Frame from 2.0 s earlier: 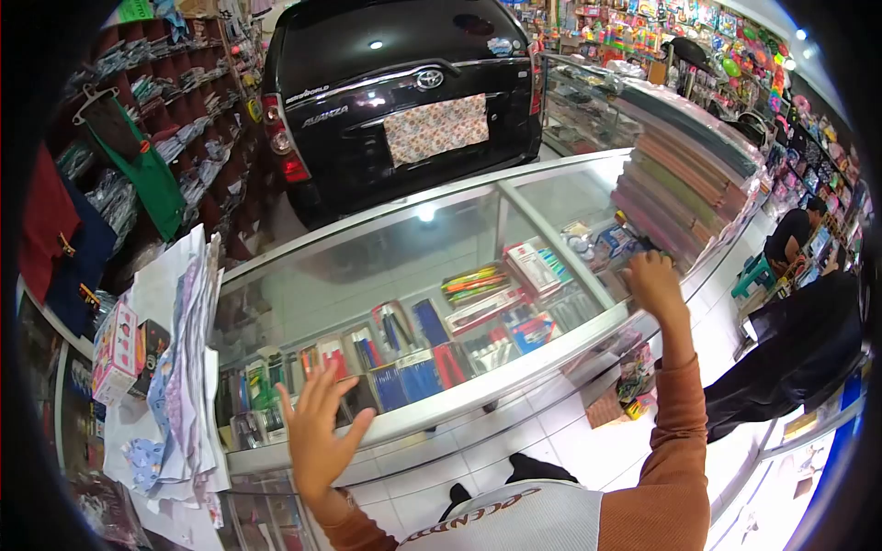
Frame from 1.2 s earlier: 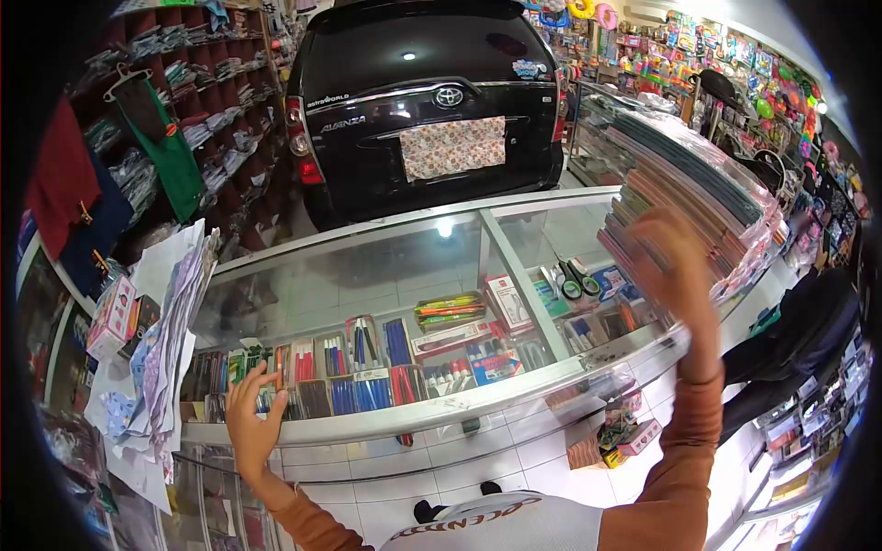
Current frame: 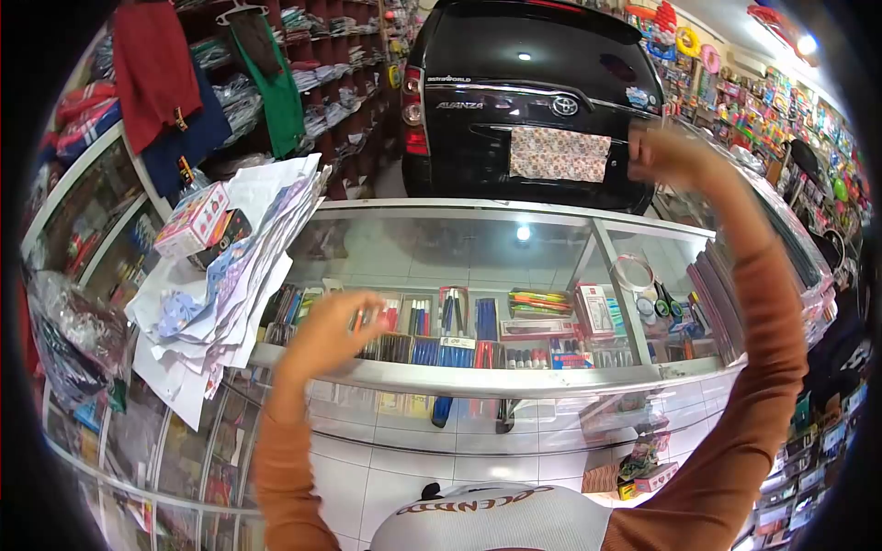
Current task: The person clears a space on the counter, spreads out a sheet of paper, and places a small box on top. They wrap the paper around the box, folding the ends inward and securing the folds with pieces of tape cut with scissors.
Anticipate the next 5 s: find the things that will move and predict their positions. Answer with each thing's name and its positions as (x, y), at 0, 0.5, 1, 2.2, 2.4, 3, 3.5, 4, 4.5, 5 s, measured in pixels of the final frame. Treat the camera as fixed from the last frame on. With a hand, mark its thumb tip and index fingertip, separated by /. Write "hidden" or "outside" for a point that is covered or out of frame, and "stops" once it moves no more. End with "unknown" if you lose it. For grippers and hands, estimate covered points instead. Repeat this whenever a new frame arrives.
purple floral wrapping paper with white back: hidden hidden hidden hidden hidden hidden (269, 279) (255, 264) (293, 284) (396, 280)
left hand: (384, 326)/(380, 303) (268, 218)/(260, 204) (184, 193)/(173, 180) (246, 272)/(246, 264) (249, 272)/(242, 269) (231, 265)/(237, 255) (235, 296)/(251, 257) (230, 299)/(244, 261) (236, 292)/(241, 275) (362, 370)/(367, 324)
right hand: (636, 166)/(637, 153) (447, 152)/(452, 140) (281, 270)/(269, 255) (272, 266)/(268, 263) (268, 266)/(262, 260) (264, 276)/(253, 270) (261, 276)/(259, 269) (273, 266)/(264, 260) (357, 304)/(343, 298) (427, 365)/(412, 340)

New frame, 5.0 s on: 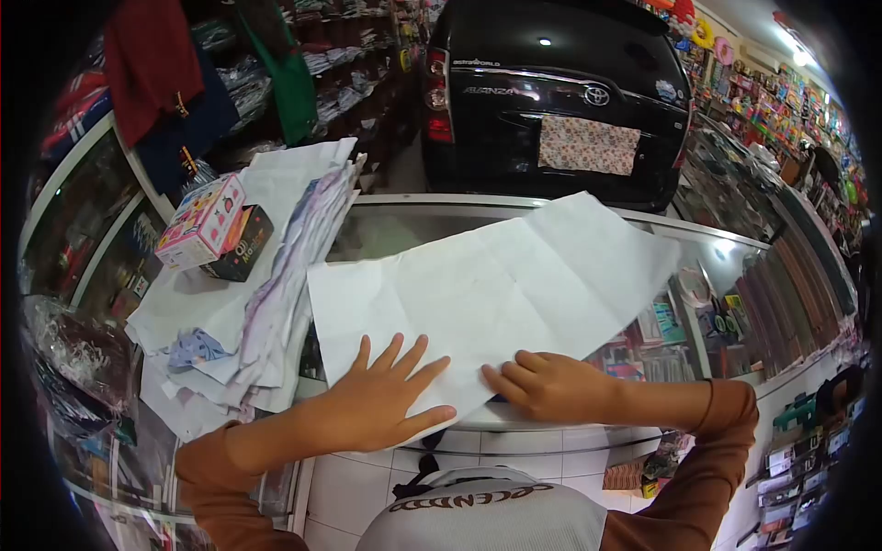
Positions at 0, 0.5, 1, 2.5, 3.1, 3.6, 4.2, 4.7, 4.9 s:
purple floral wrapping paper with white back: (475, 303) (512, 307) (510, 309) (604, 356) (654, 355) (610, 378) hidden hidden hidden
left hand: (443, 416)/(438, 356) (485, 411)/(484, 355) (483, 411)/(485, 358) (653, 404)/(628, 351) (695, 373)/(656, 341) (660, 361)/(640, 339) (672, 358)/(636, 330) (679, 358)/(647, 332) (678, 355)/(647, 329)
right hand: (513, 401)/(496, 375) (523, 318)/(528, 268) (505, 287)/(501, 281) (664, 342)/(663, 338) (723, 451)/(724, 449) (680, 457)/(679, 456) (639, 470)/(639, 470) (634, 472)/(634, 469) (661, 446)/(670, 441)

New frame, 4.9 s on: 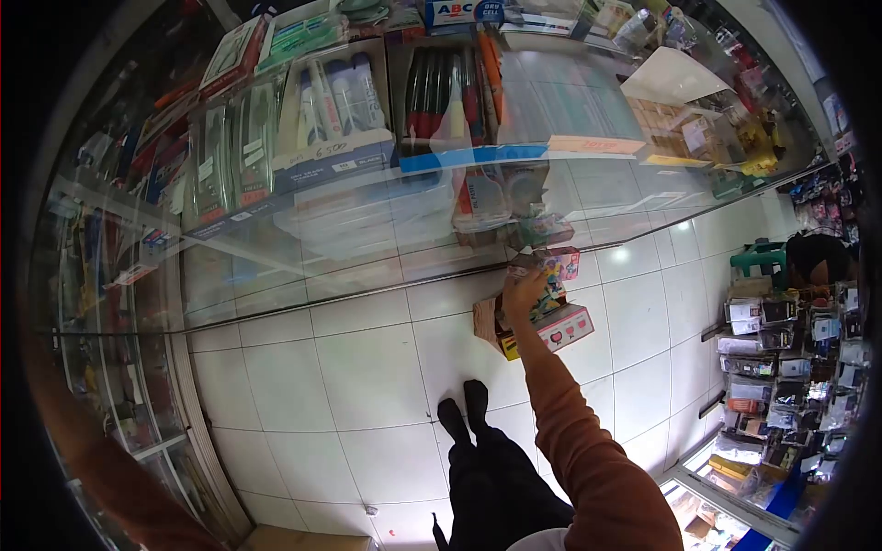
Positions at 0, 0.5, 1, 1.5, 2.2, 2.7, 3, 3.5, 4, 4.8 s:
small green dinosaur toy box: (529, 273) (529, 271) (488, 323) hidden hidden hidden hidden hidden hidden hidden
right hand: (509, 275)/(528, 267) (506, 275)/(521, 257) (479, 351)/(490, 313) unknown

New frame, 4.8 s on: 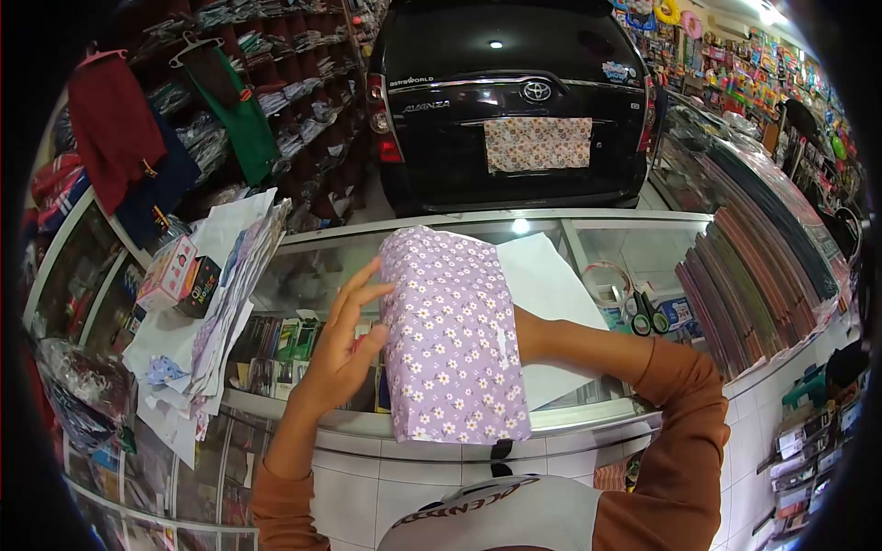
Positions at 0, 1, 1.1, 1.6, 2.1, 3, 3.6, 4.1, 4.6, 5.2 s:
purple floral wrapping paper with white back: (462, 337) (385, 371) (388, 384) (367, 394) (406, 354) (401, 347) (385, 344) (382, 336) (384, 344) (378, 319)
small green dinosaur toy box: hidden (428, 325) (404, 334) (342, 354) (341, 354) (351, 348) (347, 341) (347, 343) (344, 346) (325, 320)
left hand: (390, 331)/(392, 288) (304, 439)/(250, 417) (310, 442)/(257, 419) (310, 451)/(270, 414) (289, 350)/(304, 314) (308, 299)/(313, 248) (306, 285)/(308, 259) (331, 385)/(329, 344) (328, 379)/(327, 355) (342, 391)/(337, 347)
right hand: (464, 369)/(445, 324) (441, 371)/(433, 289) (417, 380)/(409, 298) (360, 397)/(343, 323) (357, 401)/(334, 325) (356, 399)/(329, 339) (359, 398)/(326, 339) (369, 398)/(333, 342) (385, 365)/(364, 300) (323, 393)/(339, 339)

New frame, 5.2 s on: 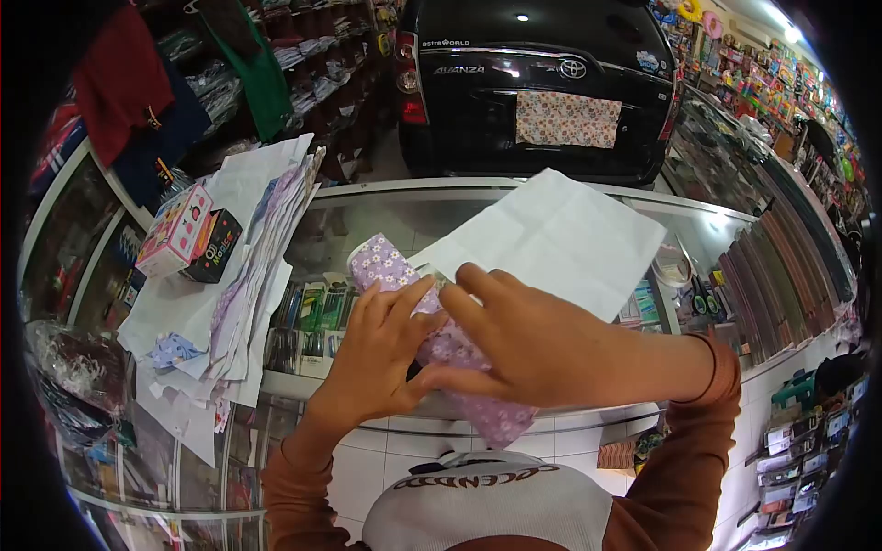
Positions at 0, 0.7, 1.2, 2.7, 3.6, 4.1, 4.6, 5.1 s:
purple floral wrapping paper with white back: (510, 282) (478, 267) (481, 258) (482, 247) (482, 252) (485, 249) (485, 249) (486, 269)
left hand: (440, 369)/(433, 316) (444, 321)/(437, 285) (450, 259)/(448, 266) (460, 237)/(475, 234) (444, 203)/(455, 215) (468, 247)/(453, 239) (466, 259)/(469, 222) (455, 265)/(451, 257)
right hand: (448, 376)/(461, 307) (507, 326)/(494, 278) (498, 267)/(476, 246) (500, 269)/(468, 221) (494, 283)/(477, 234) (503, 268)/(476, 224) (514, 278)/(481, 218) (515, 268)/(493, 244)

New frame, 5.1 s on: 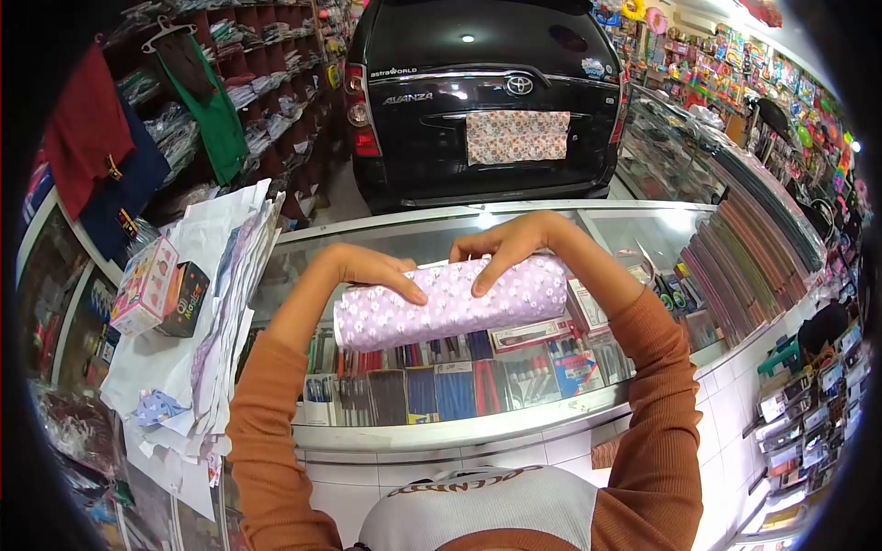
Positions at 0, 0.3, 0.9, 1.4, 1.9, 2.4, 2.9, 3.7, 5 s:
purple floral wrapping paper with white back: (451, 300) (446, 300) (471, 311) (488, 305) (517, 285) (480, 310) stops
roll of clear tape: (633, 266) (633, 266) (633, 266) (633, 266) (633, 266) (633, 266) (639, 269) (525, 245) (514, 250)
left hand: (420, 301)/(416, 292) (418, 288)/(419, 278) (419, 302)/(393, 312) (438, 264)/(439, 285) (509, 286)/(508, 256) (491, 300)/(487, 241) (507, 280)/(515, 213) (494, 272)/(493, 251) (492, 265)/(497, 240)
right hand: (478, 298)/(454, 275) (471, 317)/(433, 269) (494, 290)/(445, 297) (519, 300)/(481, 278) (526, 267)/(516, 239) (497, 312)/(492, 263) (637, 278)/(629, 253) (572, 277)/(562, 268) (543, 275)/(532, 257)

